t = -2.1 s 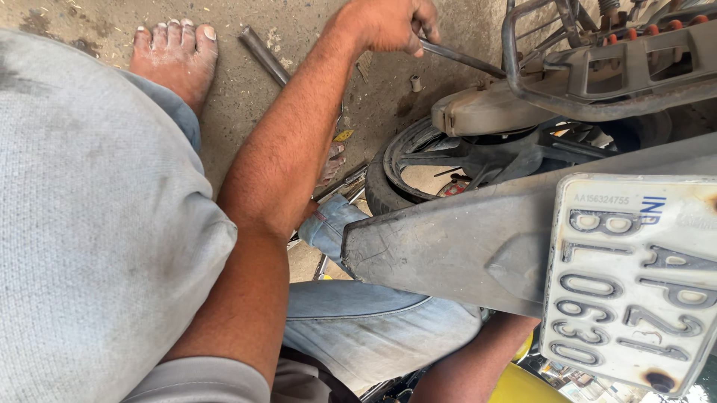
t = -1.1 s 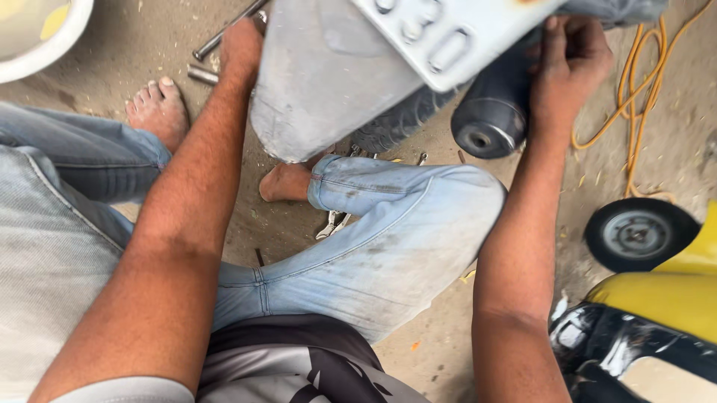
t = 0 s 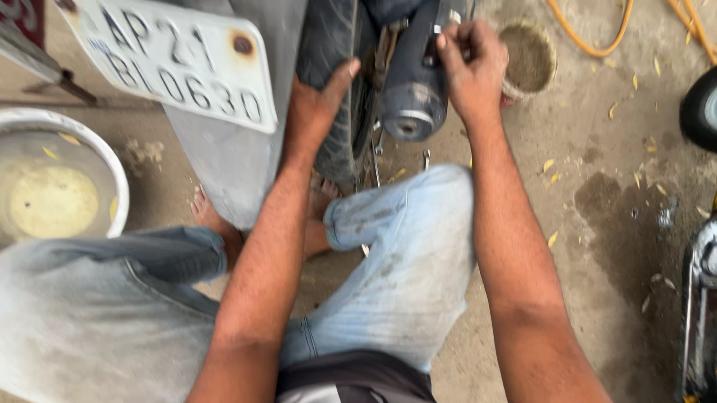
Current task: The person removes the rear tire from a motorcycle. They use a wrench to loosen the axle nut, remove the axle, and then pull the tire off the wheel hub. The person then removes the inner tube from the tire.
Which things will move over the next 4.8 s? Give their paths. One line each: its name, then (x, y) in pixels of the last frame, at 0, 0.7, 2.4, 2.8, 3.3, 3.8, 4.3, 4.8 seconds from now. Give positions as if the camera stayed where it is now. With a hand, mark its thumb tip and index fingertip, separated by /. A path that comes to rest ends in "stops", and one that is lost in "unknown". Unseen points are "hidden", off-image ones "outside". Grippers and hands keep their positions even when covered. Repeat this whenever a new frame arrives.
motorcycle rear wheel with black tire: (338, 90) (329, 65) (330, 97) (288, 82) (258, 41) (240, 59) (236, 62) (229, 58)
offset ring spanner: hidden hidden hidden hidden (386, 136) (382, 138) (432, 158) (434, 159)
small open-ended spanner: hidden hidden hidden hidden (396, 135) (391, 134) (440, 160) (437, 158)
dark steel spanner: hidden hidden hidden hidden (447, 154) (447, 154) (447, 154) (424, 168)
left hand: (358, 67)/(286, 36) (373, 95)/(345, 72) (278, 142)/(275, 122) (247, 136)/(261, 119) (226, 137)/(235, 106) (280, 172)/(230, 151) (238, 167)/(211, 135) (274, 178)/(229, 157)
right hand: (442, 39)/(451, 44) (478, 63)/(475, 69) outside/(306, 7) (474, 57)/(453, 54) (350, 130)/(358, 118) (364, 165)/(372, 152) (378, 168)/(399, 158) (373, 187)/(390, 168)

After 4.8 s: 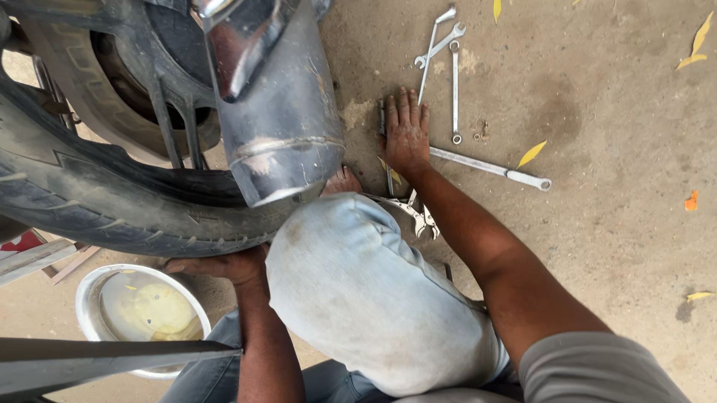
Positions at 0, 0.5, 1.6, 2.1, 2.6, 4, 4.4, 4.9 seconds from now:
motorcycle rear wheel with black tire: (129, 151) (149, 123) (162, 78) (182, 83) (159, 151) (166, 166) (172, 157) (177, 129)
dark steel spanner: (385, 148) hidden hidden (382, 116) stops
left hand: (265, 221)/(194, 266) (219, 237)/(217, 207) (234, 216)/(234, 185) (218, 200)/(229, 170) (194, 194)/(131, 198) (185, 185)/(123, 185) (214, 169)/(135, 178) (236, 156)/(150, 170)
right hand: (380, 133)/(386, 97) (366, 132)/(352, 101) (364, 126)/(371, 76) outside outside outside outside outside

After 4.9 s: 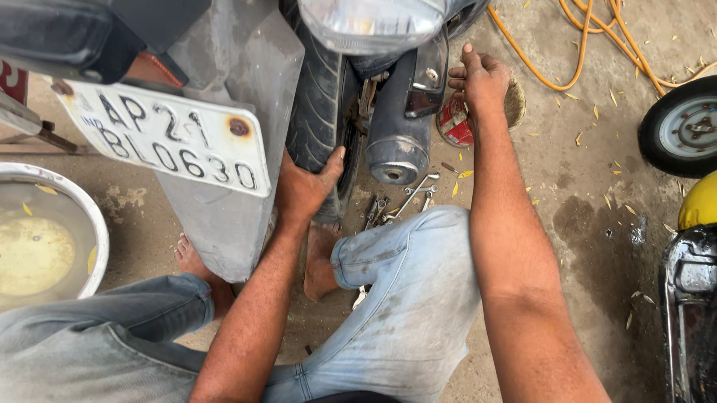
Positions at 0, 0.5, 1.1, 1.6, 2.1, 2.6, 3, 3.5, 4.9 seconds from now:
motorcycle rear wheel with black tire: (325, 118) (325, 116) (322, 112) (317, 126) (317, 123) (316, 138) (308, 149) (307, 150) (315, 116)
left hand: (343, 153)/(277, 125) (333, 146)/(297, 129) (329, 155)/(276, 130) (329, 161)/(273, 137) (326, 166)/(274, 138) (324, 177)/(272, 154) (321, 179)/(266, 155) (321, 178)/(258, 152) (321, 134)/(257, 112)
right hand: (470, 45)/(463, 57) (496, 31)/(489, 40) (374, 121)/(380, 108) (361, 128)/(358, 102) (345, 121)/(356, 117) (357, 137)/(369, 125) (359, 131)/(372, 118) (358, 123)/(369, 110) outside

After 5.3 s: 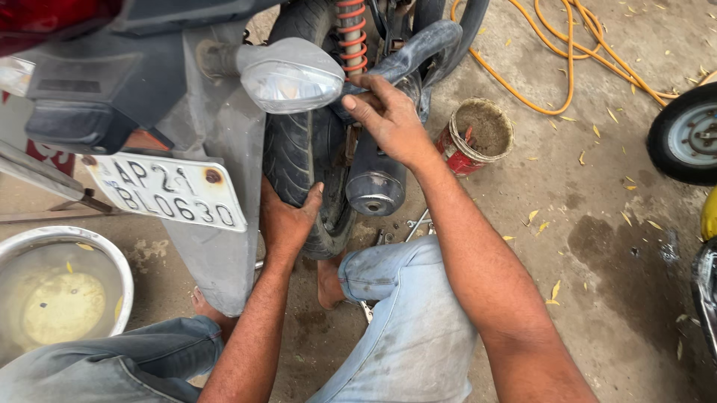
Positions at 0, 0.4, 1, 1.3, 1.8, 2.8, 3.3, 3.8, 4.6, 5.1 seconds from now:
motorcycle rear wheel with black tire: (305, 151) (304, 149) (311, 155) (304, 159) (312, 157) (305, 114) (298, 152) (302, 174) (311, 147) (306, 152)
left hand: (323, 189)/(257, 165) (327, 193)/(260, 166) (342, 208)/(280, 171) (330, 208)/(274, 171) (326, 214)/(286, 176) (290, 214)/(277, 192) (285, 218)/(278, 189) (289, 215)/(274, 191) (333, 203)/(266, 166) (332, 207)/(266, 169)
right hand: (351, 98)/(355, 80) (306, 77)/(299, 71) (320, 103)/(312, 95) (310, 104)/(302, 100) (319, 99)/(308, 98) (319, 210)/(351, 194) unknown

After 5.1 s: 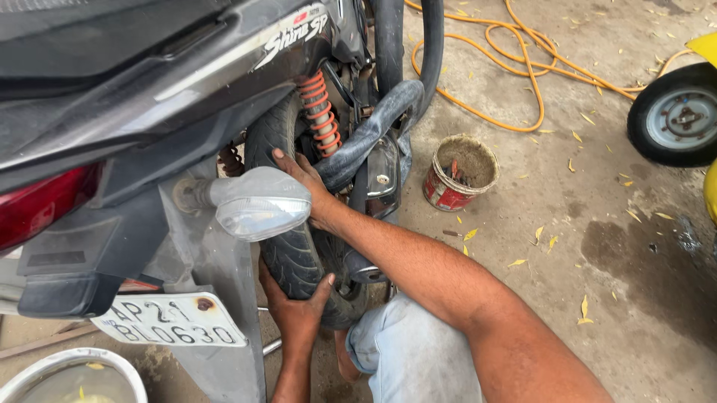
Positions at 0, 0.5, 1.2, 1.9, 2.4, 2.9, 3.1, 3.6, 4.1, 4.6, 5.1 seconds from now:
motorcycle rear wheel with black tire: (297, 229) (296, 230) (298, 223) (303, 220) (304, 224) (285, 211) (286, 211) (299, 216) (303, 223) (302, 224) (305, 249)
left hand: (333, 279)/(261, 256) (325, 297)/(259, 266) (318, 285)/(260, 263) (312, 269)/(270, 258) (295, 276)/(268, 265) (271, 287)/(265, 283) (275, 269)/(265, 265) (271, 284)/(276, 272) (311, 285)/(259, 271) (288, 162)/(238, 163) (302, 220)/(231, 209)
right hand: (278, 153)/(290, 158) (278, 180)/(284, 166) (327, 163)/(342, 133) (523, 175)/(431, 134) (298, 276)/(304, 241) (310, 304)/(303, 262) (325, 279)/(318, 247) (380, 249)/(391, 215) (498, 232)/(540, 189) (455, 205)/(455, 187) (457, 199)/(449, 193)

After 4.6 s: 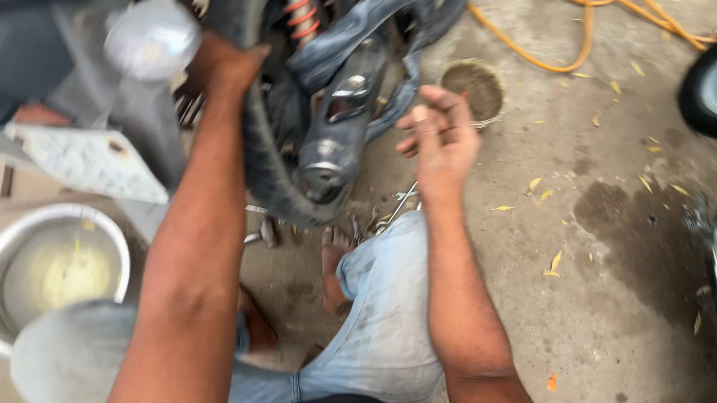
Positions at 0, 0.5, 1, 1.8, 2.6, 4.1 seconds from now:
motorcycle rear wheel with black tire: (280, 123) (271, 143) (265, 161) (271, 149) (274, 151) (259, 190)
left hand: (269, 50)/(216, 43) (271, 112)/(195, 85) (287, 185)/(207, 171) (269, 192)/(209, 161) (249, 190)/(211, 163) (218, 222)/(253, 206)
right hand: (417, 111)/(424, 93) (417, 102)/(413, 97) (405, 109)/(401, 107) (369, 166)/(362, 146) (430, 135)/(427, 138) (252, 214)/(276, 210)

